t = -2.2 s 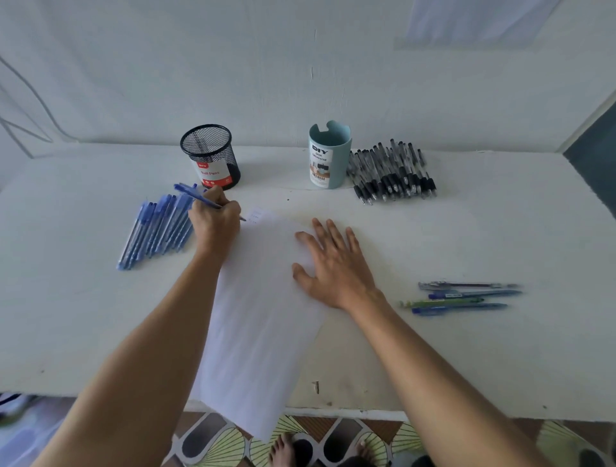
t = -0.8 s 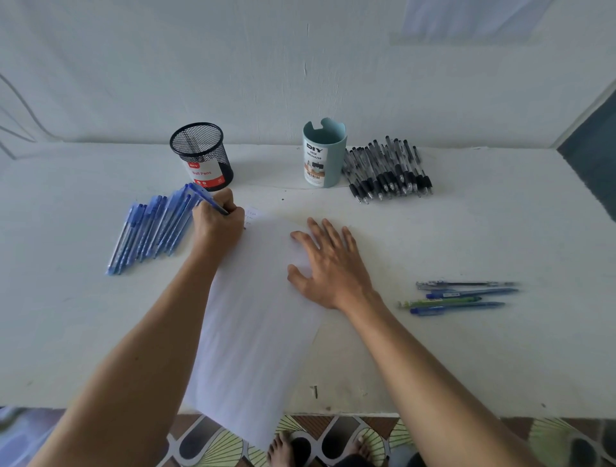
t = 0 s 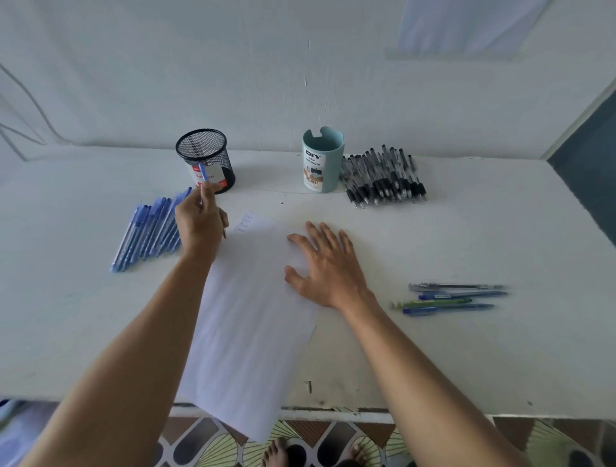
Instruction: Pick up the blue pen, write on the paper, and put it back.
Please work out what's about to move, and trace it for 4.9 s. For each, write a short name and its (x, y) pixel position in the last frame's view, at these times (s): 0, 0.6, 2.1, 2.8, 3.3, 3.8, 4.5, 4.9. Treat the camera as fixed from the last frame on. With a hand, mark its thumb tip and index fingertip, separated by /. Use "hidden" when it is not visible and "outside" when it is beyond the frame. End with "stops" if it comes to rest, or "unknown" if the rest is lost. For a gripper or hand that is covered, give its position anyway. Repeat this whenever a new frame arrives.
blue ballpoint pen: (209, 191) (194, 218) (185, 234) stops
clear gel pen: (458, 287) (458, 287) (457, 281) (305, 297) (301, 293) (295, 262) (263, 234) (203, 231)
clear pen cap: (423, 287) (423, 287) hidden hidden (303, 261) hidden hidden (332, 248)
left hand: (203, 182)/(222, 193) (196, 228)/(185, 231) (297, 260)/(291, 237) (265, 256)/(274, 237) (312, 290)/(285, 285) (299, 263)/(294, 258) (252, 215)/(266, 233) (227, 226)/(219, 229)
right hand: (288, 267)/(293, 234) (293, 263)/(294, 234) (405, 270)/(390, 274) (304, 250)/(308, 245) (337, 250)/(329, 242) (321, 257)/(318, 250) (301, 256)/(308, 272) (329, 248)/(326, 240)

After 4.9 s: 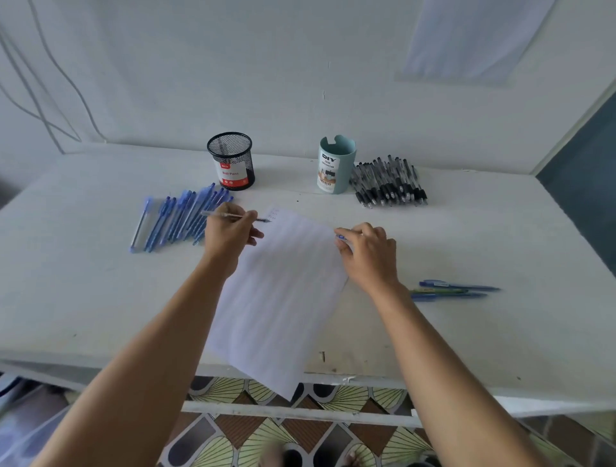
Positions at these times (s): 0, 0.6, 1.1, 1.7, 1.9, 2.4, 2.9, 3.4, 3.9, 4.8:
clear gel pen: (234, 216) (234, 209) (235, 211) (235, 213) (236, 214) (237, 215) (241, 204) (287, 223) (288, 224) (275, 232)
clear pen cap: (344, 239) (349, 240) (349, 240) (349, 240) (349, 240) (349, 240) (349, 240) (351, 245) (339, 230) (313, 232)
left hand: (252, 215)/(246, 216) (255, 215)/(259, 216) (256, 219)/(254, 224) (259, 220)/(256, 225) (259, 220)/(258, 225) (261, 222)/(259, 228) (266, 202)/(255, 205) (286, 221)/(297, 216) (291, 224)/(290, 230) (273, 234)/(275, 237)
right hand: (341, 239)/(338, 232) (297, 262)/(292, 238) (293, 264)/(294, 235) (293, 264)/(294, 236) (293, 264)/(294, 235) (293, 264)/(294, 236) (291, 263)/(294, 237) (349, 243)/(343, 238) (351, 221)/(354, 215) (308, 236)/(305, 210)

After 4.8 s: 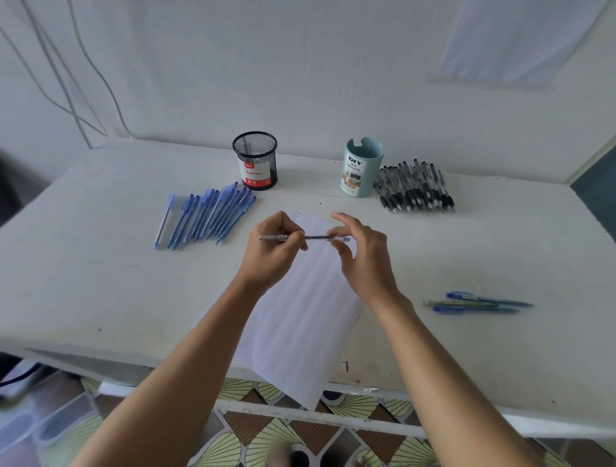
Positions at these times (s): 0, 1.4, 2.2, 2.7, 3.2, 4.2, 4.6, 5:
clear gel pen: (302, 237) (247, 209) (251, 226) stops
blue retractable pen: (489, 299) (489, 299) (471, 290) (382, 237) (329, 278) (288, 203) (257, 201) (259, 206)
left hand: (300, 238)/(302, 242) (249, 226)/(242, 220) (345, 257)/(332, 236) (327, 247)/(328, 230) (345, 255)/(324, 256) (298, 179)/(313, 199) (275, 190)/(274, 200) (264, 219)/(260, 218)
right hand: (333, 241)/(332, 214) (330, 257)/(338, 233) (460, 290)/(451, 287) (373, 238)/(373, 229) (375, 245)/(364, 237) (343, 259)/(353, 230) (337, 264)/(349, 232) (337, 264)/(349, 232)

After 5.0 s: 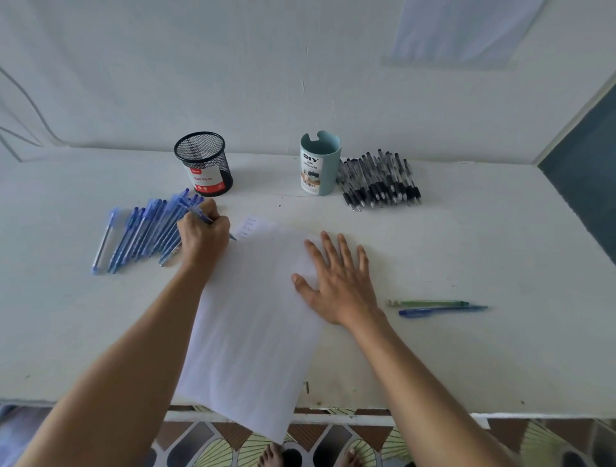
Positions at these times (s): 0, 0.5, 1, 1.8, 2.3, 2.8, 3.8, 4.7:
blue retractable pen: (205, 218) (205, 217) (209, 218) (187, 214) (221, 213) (206, 219) (196, 231) (196, 231)
green pen: (427, 303) (427, 303) (427, 303) (427, 303) (427, 303) (427, 303) (459, 314) (297, 300)
left hand: (215, 229)/(211, 229) (215, 229)/(211, 230) (219, 230)/(213, 230) (196, 206)/(197, 205) (222, 215)/(221, 210) (191, 229)/(193, 229) (291, 269)/(289, 244) (240, 268)/(261, 244)
right hand: (296, 273)/(310, 236) (297, 273)/(310, 236) (296, 273)/(310, 236) (297, 273)/(310, 236) (298, 273)/(311, 236) (297, 273)/(310, 237) (374, 284)/(373, 280) (289, 256)/(293, 250)

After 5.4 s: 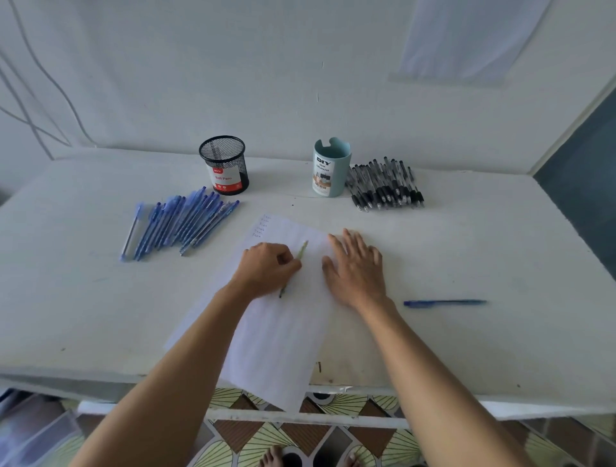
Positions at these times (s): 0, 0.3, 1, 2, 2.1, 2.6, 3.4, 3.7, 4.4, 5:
green pen: (294, 269) (274, 240) (220, 224) (221, 213) (218, 217) (223, 223) (225, 226) (226, 227) (231, 227) (350, 274)
left hand: (294, 260)/(286, 270) (268, 233)/(287, 222) (245, 227)/(246, 226) (215, 188)/(241, 199) (235, 199)/(239, 214) (234, 228)/(232, 230) (237, 230)/(234, 233) (241, 229)/(239, 234) (251, 225)/(250, 222) (368, 277)/(380, 278)
right hand: (328, 256)/(332, 234) (327, 257)/(328, 232) (325, 257)/(327, 233) (325, 257)/(327, 234) (325, 257)/(327, 234) (326, 259)/(327, 235) (325, 259)/(327, 236) (326, 258)/(327, 235) (310, 270)/(317, 247) (421, 293)/(426, 268)

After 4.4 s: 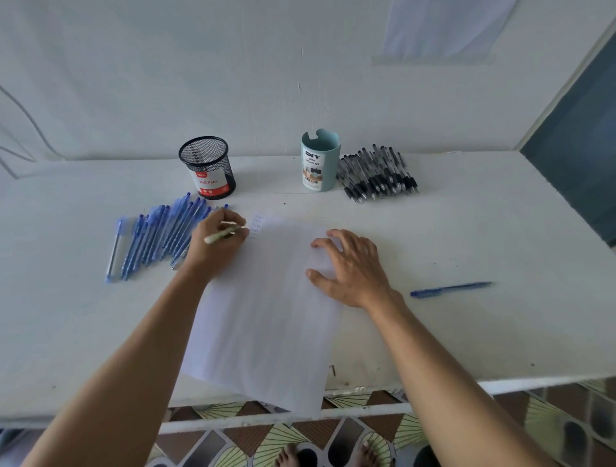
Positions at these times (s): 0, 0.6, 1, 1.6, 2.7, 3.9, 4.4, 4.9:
green pen: (223, 234) (357, 273) outside outside hidden hidden hidden hidden
blue ballpoint pen: (450, 289) (450, 289) (450, 289) (450, 289) (450, 289) (450, 289) (450, 289) (352, 255)
left hand: (244, 229)/(243, 226) (375, 274)/(388, 274) outside outside outside (314, 283)/(306, 262) (303, 283)/(292, 262) (301, 282)/(290, 260)
right hand: (311, 270)/(315, 245) (431, 284)/(432, 258) outside outside outside (384, 299)/(372, 274) (401, 297)/(383, 278) (362, 261)/(339, 249)

